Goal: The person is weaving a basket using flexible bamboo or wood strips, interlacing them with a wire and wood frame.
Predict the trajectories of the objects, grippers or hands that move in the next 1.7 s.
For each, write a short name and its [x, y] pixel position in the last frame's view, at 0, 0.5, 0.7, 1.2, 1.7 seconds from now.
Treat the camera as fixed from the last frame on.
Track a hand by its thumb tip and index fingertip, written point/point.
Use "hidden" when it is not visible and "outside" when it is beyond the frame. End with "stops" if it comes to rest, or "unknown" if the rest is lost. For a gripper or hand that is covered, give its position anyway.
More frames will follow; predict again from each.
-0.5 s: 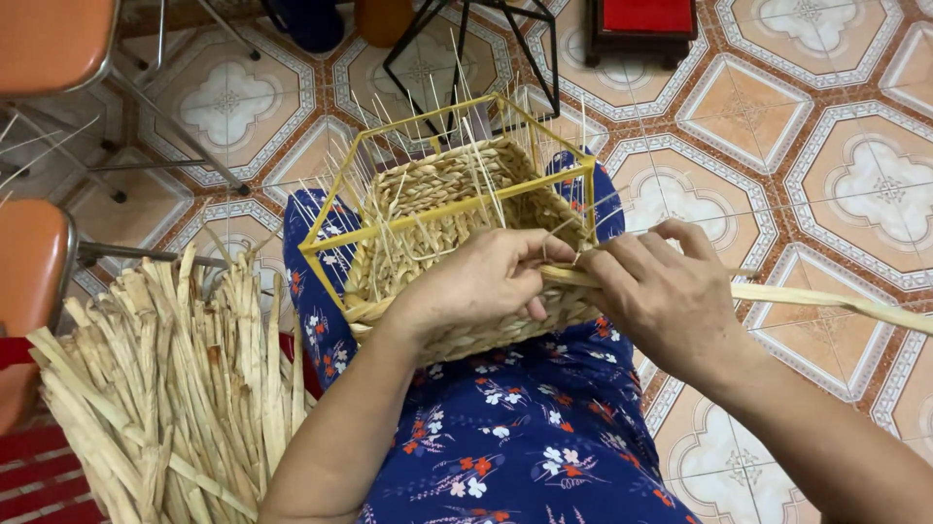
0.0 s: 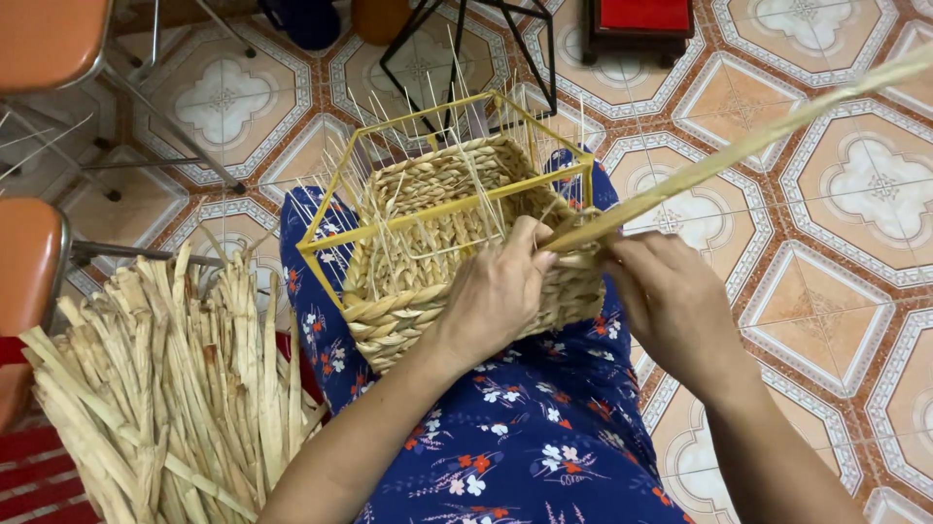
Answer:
woven basket with yellow wire frame: [459, 236] [451, 236] [446, 239] stops
long dried weaving strip: [736, 148] [736, 138] [735, 210] [806, 267] [725, 215]
left hand: [545, 253]/[539, 242] [543, 257]/[538, 243] [554, 253]/[547, 250] [569, 250]/[577, 243] [572, 258]/[562, 223]
right hand: [603, 272]/[605, 252] [631, 232]/[620, 224] [608, 273]/[602, 269] [597, 270]/[604, 239] [590, 288]/[608, 273]

